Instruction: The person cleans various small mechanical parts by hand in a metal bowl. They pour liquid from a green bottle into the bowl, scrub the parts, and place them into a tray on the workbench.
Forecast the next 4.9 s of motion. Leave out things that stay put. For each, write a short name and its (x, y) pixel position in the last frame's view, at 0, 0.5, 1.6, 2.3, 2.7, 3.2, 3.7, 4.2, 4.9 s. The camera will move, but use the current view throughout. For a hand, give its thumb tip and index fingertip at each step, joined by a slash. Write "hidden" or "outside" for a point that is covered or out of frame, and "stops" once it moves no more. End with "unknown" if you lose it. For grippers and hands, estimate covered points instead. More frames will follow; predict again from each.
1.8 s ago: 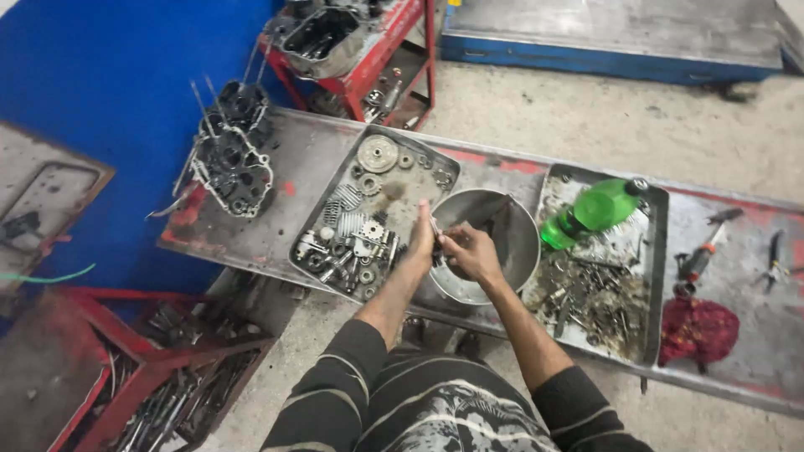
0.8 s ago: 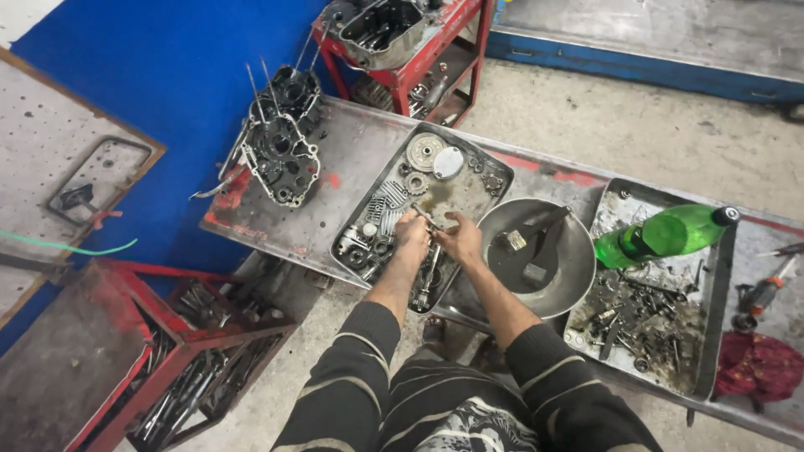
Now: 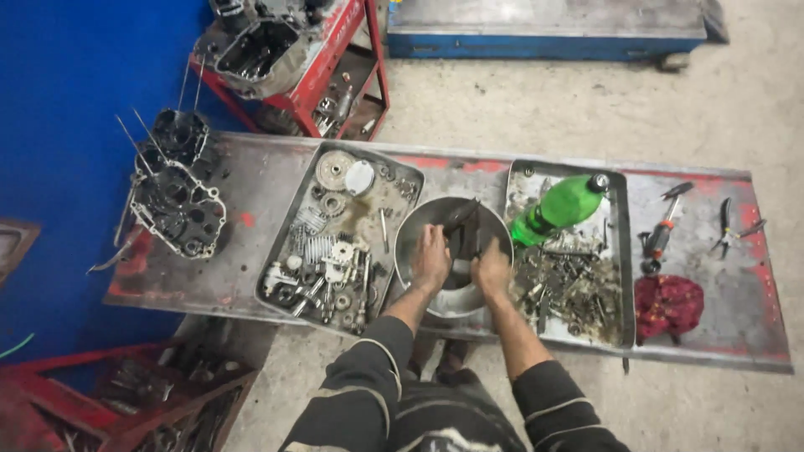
green plastic bottle: (559, 208) (559, 208) (559, 208) (559, 208) (559, 208) (559, 208) (559, 208) (559, 208) (588, 211)
left hand: (446, 250)/(443, 232) (455, 238)/(442, 216) (441, 268)/(449, 250) (430, 274)/(431, 271) (431, 271)/(429, 264) (427, 268)/(427, 271) (427, 266)/(428, 273) (439, 245)/(458, 257) (433, 239)/(451, 239)
right hand: (475, 260)/(495, 241) (469, 233)/(475, 232) (457, 273)/(457, 244) (434, 286)/(429, 270) (436, 284)/(430, 272) (425, 322)/(437, 305) (441, 327)/(454, 316) (439, 251)/(446, 253) (558, 212)/(565, 212)

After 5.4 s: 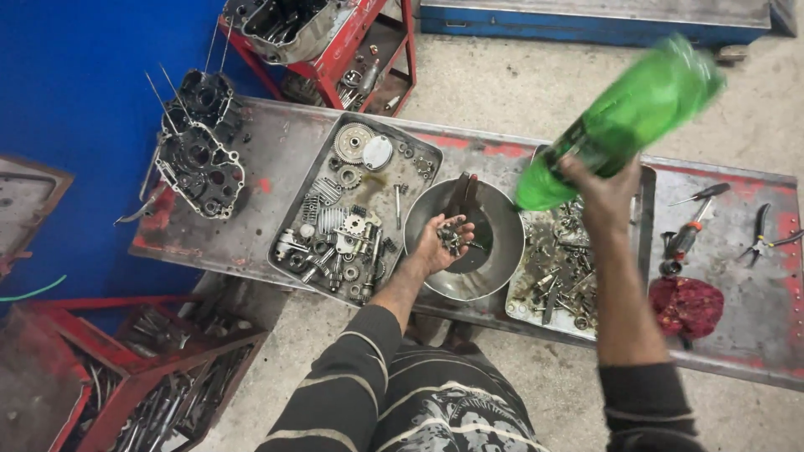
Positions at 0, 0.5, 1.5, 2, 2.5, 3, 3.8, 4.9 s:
green plastic bottle: (621, 123) (622, 192) (650, 184) (649, 182) (663, 183) (645, 175) (526, 161) (525, 158)
handful of small bolts and metal parts: (450, 237) (451, 240) (450, 238) (454, 242) (451, 241) (467, 240) hidden (454, 245)
left hand: (443, 214)/(464, 216) (445, 217)/(464, 221) (441, 209)/(466, 221) (451, 216)/(470, 223) (451, 216)/(471, 225) (469, 209)/(481, 223) (487, 202)/(481, 206) (450, 229)/(457, 234)
right hand: (558, 167)/(601, 130) (560, 214)/(614, 201) (588, 210)/(654, 225) (584, 207)/(654, 207) (614, 188)/(672, 236) (632, 165)/(655, 192) (538, 152)/(510, 154) (511, 244)/(506, 248)

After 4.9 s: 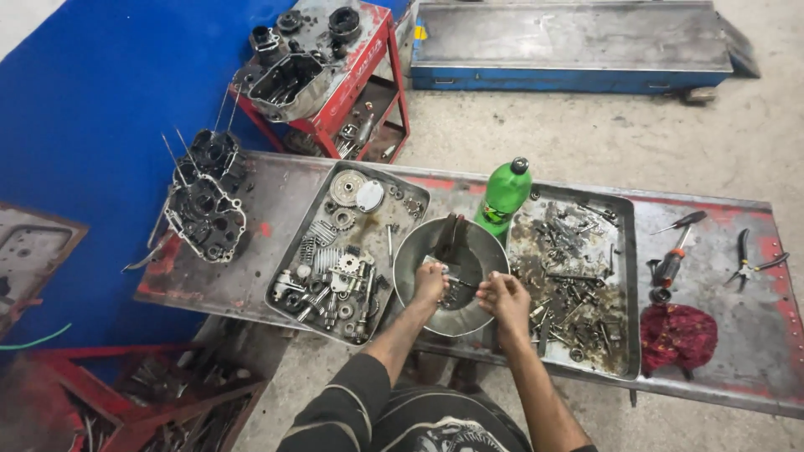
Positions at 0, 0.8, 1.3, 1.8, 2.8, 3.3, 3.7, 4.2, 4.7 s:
handful of small bolts and metal parts: (445, 279) (435, 275) (433, 265) (435, 261) (435, 256) (443, 252) (446, 253) (446, 251) (446, 259)
left hand: (440, 263)/(447, 268) (429, 254)/(448, 258) (434, 246)/(445, 241) (430, 242)/(442, 237) (433, 235)/(447, 228) (450, 243)/(448, 240) (452, 249)/(452, 238) (446, 246)/(447, 245) (449, 254)/(449, 255)
right hand: (493, 273)/(489, 276) (452, 254)/(454, 249) (435, 265)/(445, 260) (445, 253)/(444, 264) (434, 260)/(439, 262) (448, 251)/(454, 253) (454, 244)/(454, 249) (463, 241)/(459, 247) (461, 248)/(459, 255)

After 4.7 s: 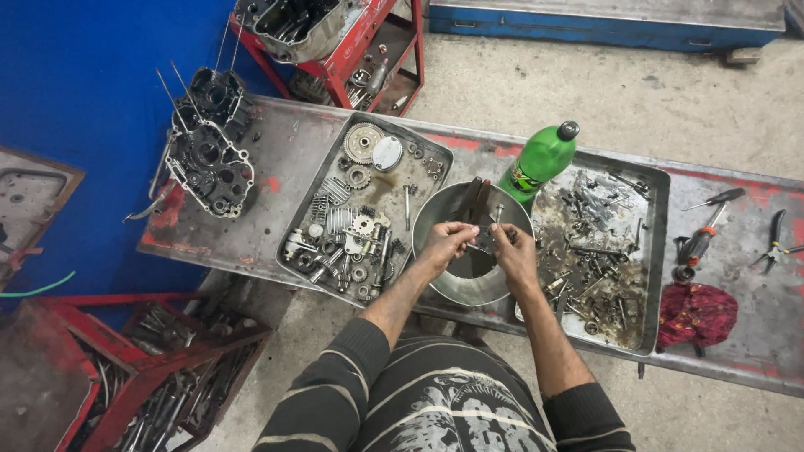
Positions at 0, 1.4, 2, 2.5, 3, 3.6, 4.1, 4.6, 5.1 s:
handful of small bolts and metal parts: (475, 234) (460, 247) (468, 245) (471, 243) (483, 244) (461, 241) hidden hidden hidden
left hand: (478, 229)/(476, 229) (458, 223)/(469, 223) (465, 246)/(465, 231) (474, 246)/(479, 232) (492, 224)/(496, 223) (463, 247)/(464, 243) (451, 248)/(452, 250) (459, 249)/(458, 240) (458, 264)/(463, 246)
right hand: (494, 224)/(491, 232) (472, 247)/(473, 242) (485, 246)/(489, 243) (483, 245)/(486, 243) (523, 229)/(524, 223) (464, 228)/(468, 221) (398, 200)/(396, 197) (486, 233)/(486, 225) (474, 259)/(478, 240)

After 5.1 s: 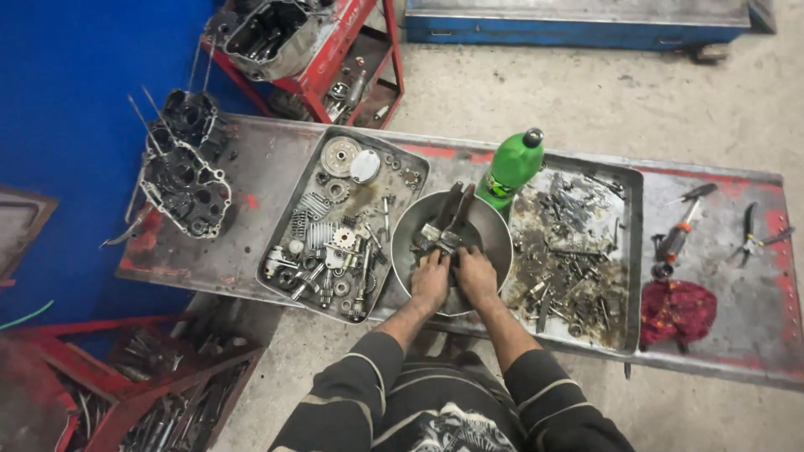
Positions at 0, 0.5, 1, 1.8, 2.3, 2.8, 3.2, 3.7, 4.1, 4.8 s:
left hand: (441, 276)/(446, 258) (460, 266)/(454, 251) (434, 245)/(437, 241) (452, 246)/(450, 236) (456, 245)/(455, 236) (459, 242)/(456, 234) (458, 244)/(456, 237) (458, 249)/(455, 240) (446, 248)/(444, 238) (438, 246)/(441, 239)
right hand: (456, 270)/(460, 251) (459, 257)/(463, 253) (472, 261)/(473, 246) (460, 253)/(459, 260) (466, 251)/(463, 260) (465, 249)/(463, 263) (464, 253)/(464, 264) (455, 255)/(454, 267) (458, 260)/(457, 268) (454, 260)/(453, 261)

